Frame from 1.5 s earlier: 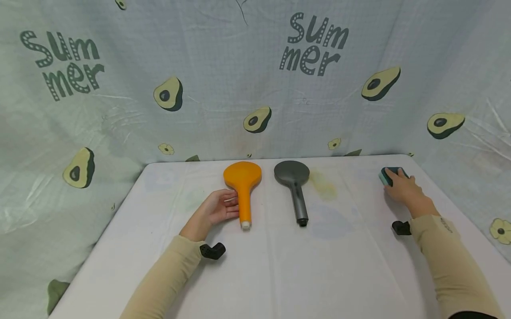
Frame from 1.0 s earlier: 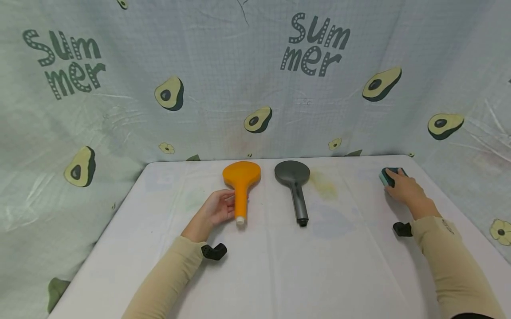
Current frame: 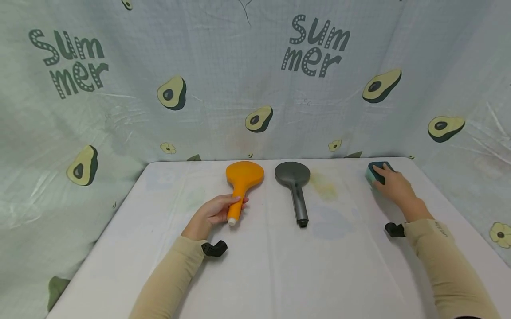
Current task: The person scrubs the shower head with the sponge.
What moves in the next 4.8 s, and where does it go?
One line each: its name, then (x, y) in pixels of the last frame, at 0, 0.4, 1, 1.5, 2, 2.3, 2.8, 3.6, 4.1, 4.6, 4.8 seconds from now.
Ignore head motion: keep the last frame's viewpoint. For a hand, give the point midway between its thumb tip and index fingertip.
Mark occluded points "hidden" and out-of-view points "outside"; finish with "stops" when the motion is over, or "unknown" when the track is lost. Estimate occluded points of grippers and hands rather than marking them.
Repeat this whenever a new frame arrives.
orange shower head: (242, 183) (243, 180) (247, 178) (246, 176) (248, 173) (247, 173) (248, 176) stops
blue-green sponge: (380, 172) (359, 162) (312, 153) (285, 160) (275, 162) (269, 163) (258, 168) (252, 172) (270, 159) (251, 173) (255, 166)
right hand: (371, 174) (350, 166) (305, 161) (278, 168) unknown

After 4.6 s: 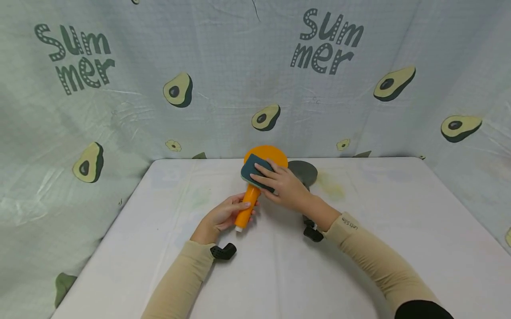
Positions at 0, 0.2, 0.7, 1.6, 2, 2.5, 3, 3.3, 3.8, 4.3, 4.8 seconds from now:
blue-green sponge: (259, 172) (263, 165) (284, 153) (272, 156) (278, 153) (259, 164) (280, 148) (254, 163) (266, 146) (255, 153) (249, 159)
right hand: (254, 182) (259, 175) (277, 160) (266, 165) (270, 161) (254, 173) (271, 152) (248, 170) (258, 152) (248, 161) (242, 165)

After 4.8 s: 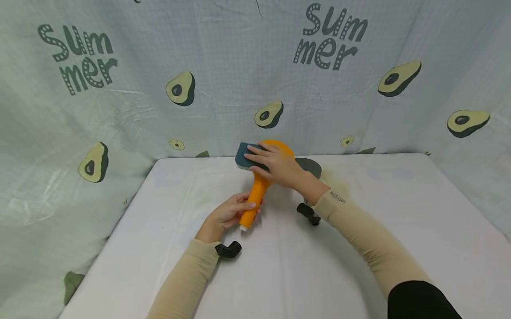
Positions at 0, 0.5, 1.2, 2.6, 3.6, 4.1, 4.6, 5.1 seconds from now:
orange shower head: (265, 175) (266, 173) (267, 175) (266, 172) (263, 170) (261, 169) (256, 166) (253, 164)
blue-green sponge: (252, 157) (268, 145) (264, 151) (274, 146) (266, 159) (270, 155) (267, 155) (263, 161)
left hand: (257, 201) (257, 201) (259, 201) (259, 200) (258, 194) (257, 193) (254, 188) (253, 187)
right hand: (245, 163) (260, 149) (254, 156) (266, 149) (257, 165) (262, 162) (259, 162) (256, 171)

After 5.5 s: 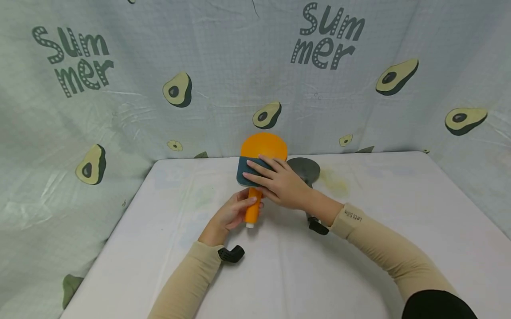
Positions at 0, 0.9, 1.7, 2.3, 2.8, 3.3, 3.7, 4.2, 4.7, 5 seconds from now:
orange shower head: (260, 163) (269, 171) (273, 164) (267, 170) (267, 165) (267, 169) (267, 171) (268, 170) (269, 166) (267, 170)
blue-green sponge: (254, 172) (274, 135) (246, 162) (267, 143) (250, 169) (279, 137) (268, 143) (278, 137) (255, 166) (269, 141)
left hand: (258, 193) (262, 202) stops
right hand: (248, 183) (266, 140) (236, 173) (257, 148) (243, 177) (270, 139) (260, 147) (269, 141) (247, 174) (261, 147)

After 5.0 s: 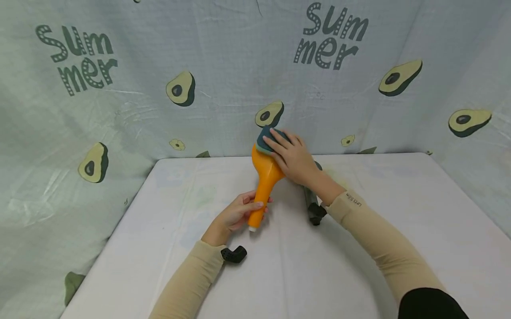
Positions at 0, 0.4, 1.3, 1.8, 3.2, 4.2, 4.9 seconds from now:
orange shower head: (269, 170) (268, 168) (264, 166) (255, 164) (265, 165) stops
blue-green sponge: (271, 141) (276, 143) (286, 137) (262, 159) (295, 139) (267, 167) (293, 139)
left hand: (263, 199) (263, 198) (259, 194) (252, 187) stops
right hand: (264, 147) (268, 148) (282, 138) (261, 171) (293, 140) (268, 179) (289, 151)

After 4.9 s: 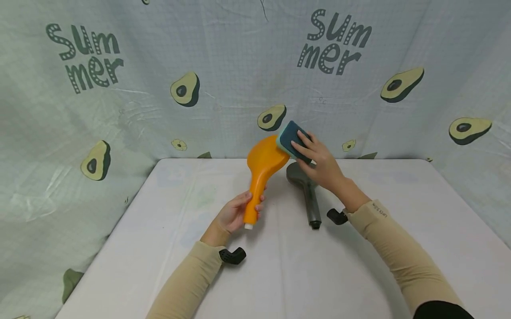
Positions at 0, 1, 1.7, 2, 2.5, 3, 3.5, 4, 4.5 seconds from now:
orange shower head: (264, 166) (270, 170) (272, 167) (265, 164) (273, 164) (280, 163) (285, 165) stops
blue-green sponge: (295, 142) (301, 145) (306, 147) (290, 153) (298, 143) (265, 168) (277, 150) (284, 150) (270, 165)
left hand: (256, 190) (259, 196) (263, 196) (261, 192) (265, 197) stops
right hand: (291, 154) (301, 151) (306, 146) (287, 164) (291, 153) (266, 183) (274, 167) (279, 167) (270, 180)

